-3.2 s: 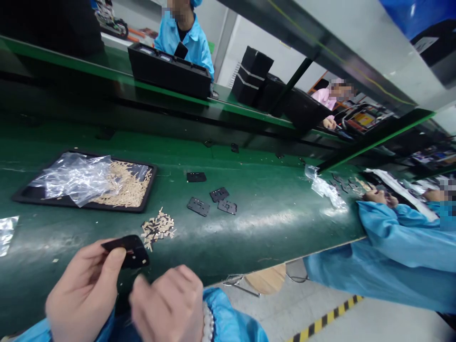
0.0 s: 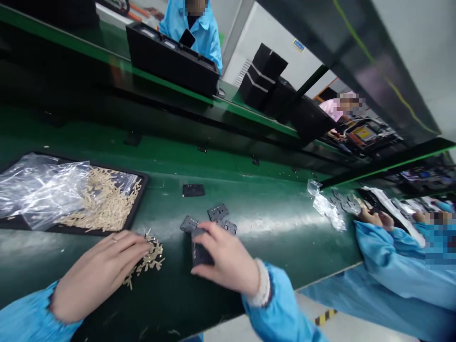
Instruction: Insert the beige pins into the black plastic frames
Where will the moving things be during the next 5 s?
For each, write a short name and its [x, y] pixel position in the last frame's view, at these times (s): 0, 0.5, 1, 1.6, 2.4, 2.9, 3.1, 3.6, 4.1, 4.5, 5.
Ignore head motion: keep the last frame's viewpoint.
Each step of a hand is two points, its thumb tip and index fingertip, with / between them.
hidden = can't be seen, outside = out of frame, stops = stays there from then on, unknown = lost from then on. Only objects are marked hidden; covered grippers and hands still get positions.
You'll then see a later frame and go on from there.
black plastic frame: [202, 249] [190, 289] [187, 277] stops
small beige pin: hidden hidden [129, 282] [112, 300] [70, 265] [78, 275] [76, 281] [64, 279] [69, 277] [69, 279] [79, 257]
left hand: [143, 255]/[153, 250] [160, 265]/[156, 265] [125, 296]/[126, 270] [105, 305]/[112, 299] [64, 267]/[72, 266] [71, 288]/[83, 277] [51, 310]/[82, 286] [23, 314]/[67, 286] [48, 297]/[67, 285] [46, 302]/[73, 292] [71, 268]/[81, 261]
right hand: [191, 268]/[192, 238] [176, 279]/[175, 270] [136, 279]/[132, 291] [122, 297]/[112, 302] [113, 226]/[100, 222] [74, 279]/[79, 276] [85, 275]/[82, 281] [76, 272]/[70, 276] [83, 270]/[71, 275] [86, 272]/[71, 281] [125, 226]/[115, 221]

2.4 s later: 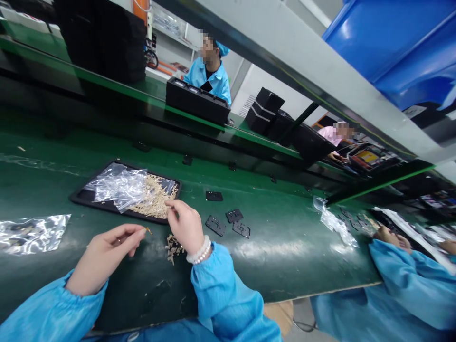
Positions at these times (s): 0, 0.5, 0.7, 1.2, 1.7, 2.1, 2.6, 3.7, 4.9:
black plastic frame: [219, 253] [219, 253] [219, 253] [219, 253] [219, 253] [219, 253] [219, 253] [206, 311] [190, 260]
small beige pin: [148, 231] [157, 235] [158, 237] [153, 233] [154, 234] [154, 235] [154, 226] [254, 271] [185, 283]
left hand: [148, 229]/[146, 233] [156, 240]/[155, 240] [156, 242]/[159, 243] [149, 239]/[154, 238] [152, 237]/[153, 238] [151, 240]/[158, 242] [154, 229]/[150, 232] [184, 304]/[208, 316] [201, 249]/[186, 250]
right hand: [167, 212]/[159, 208] [159, 233]/[155, 237] [162, 235]/[156, 242] [157, 232]/[150, 236] [159, 232]/[151, 236] [160, 235]/[151, 239] [174, 213]/[168, 209] [258, 270]/[251, 282] [188, 282]/[190, 290]

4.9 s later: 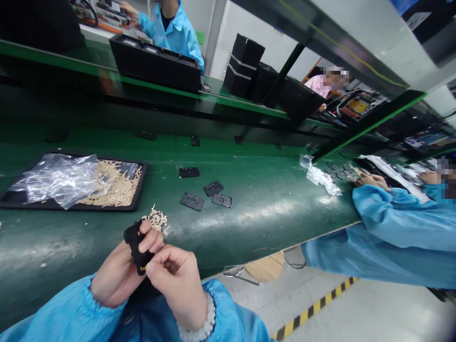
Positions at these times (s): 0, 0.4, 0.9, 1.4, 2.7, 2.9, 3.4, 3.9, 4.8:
black plastic frame: [138, 247] [139, 241] [131, 245] [130, 250] [127, 232] [130, 242] [138, 247] [135, 255] [136, 268]
small beige pin: [143, 269] [146, 265] [146, 264] [147, 261] [141, 248] hidden hidden hidden hidden
left hand: [152, 233]/[143, 235] [150, 233]/[140, 236] [137, 235]/[130, 237] [133, 239]/[120, 239] [139, 222]/[125, 220] [151, 225]/[145, 216] [156, 244]/[151, 246] [153, 250]/[150, 266] [144, 255]/[148, 266]
right hand: [145, 268]/[150, 274] [146, 269]/[150, 278] [153, 265]/[149, 273] [158, 259]/[149, 271] [132, 282]/[125, 267] [153, 260]/[137, 260] [151, 251]/[151, 248] [143, 276]/[162, 269] [144, 279]/[161, 268]

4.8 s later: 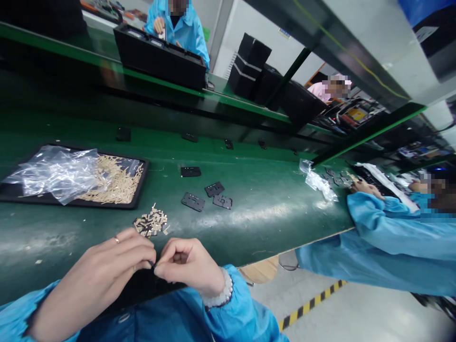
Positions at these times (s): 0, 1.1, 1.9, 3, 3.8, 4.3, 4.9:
black plastic frame: [146, 276] [224, 148] stops
small beige pin: hidden hidden hidden [152, 220] [141, 230] [125, 221] [115, 208]
left hand: [144, 255]/[148, 266] [148, 208]/[155, 215] [151, 210]/[156, 215] [149, 218]/[150, 228] [134, 237]/[142, 232] [121, 218]/[125, 223] [113, 210]/[116, 218]
right hand: [145, 280]/[161, 268] [187, 175]/[183, 175] [177, 164]/[173, 165] [156, 224]/[148, 223] [145, 227]/[140, 229] [148, 195]/[145, 202] [113, 209]/[115, 211]

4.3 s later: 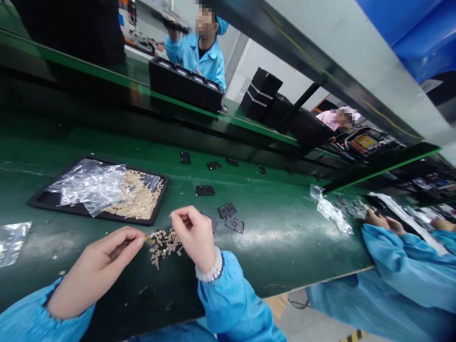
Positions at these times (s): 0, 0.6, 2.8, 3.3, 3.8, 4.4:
black plastic frame: [232, 161] [232, 161] hidden [167, 221] [161, 238] [132, 254]
small beige pin: [148, 239] [140, 225] hidden [167, 227] [165, 248] [142, 277]
left hand: [147, 236]/[147, 241] [140, 228]/[138, 234] unknown
right hand: [170, 214]/[166, 220] [140, 227]/[139, 228] [238, 158]/[239, 157] [181, 221]/[177, 219] [165, 253]/[168, 257] [140, 277]/[148, 282]

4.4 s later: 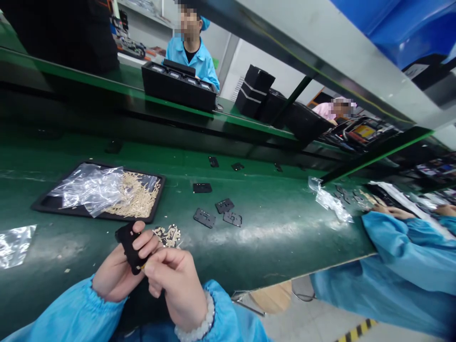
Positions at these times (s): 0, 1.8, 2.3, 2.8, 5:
small beige pin: [142, 268] [148, 264] [148, 265] [151, 259] [153, 261]
left hand: [147, 239]/[133, 232] [134, 240]/[129, 241] unknown
right hand: [139, 268]/[148, 273] [156, 265]/[146, 273] [155, 266]/[147, 274] [162, 260]/[151, 270] [154, 254]/[161, 268]

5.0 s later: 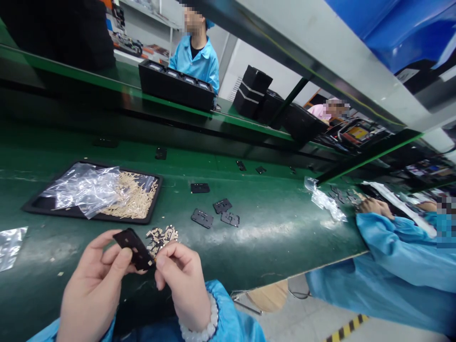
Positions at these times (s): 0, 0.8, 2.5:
left hand: [135, 244]/[119, 231] [147, 260]/[141, 272] unknown

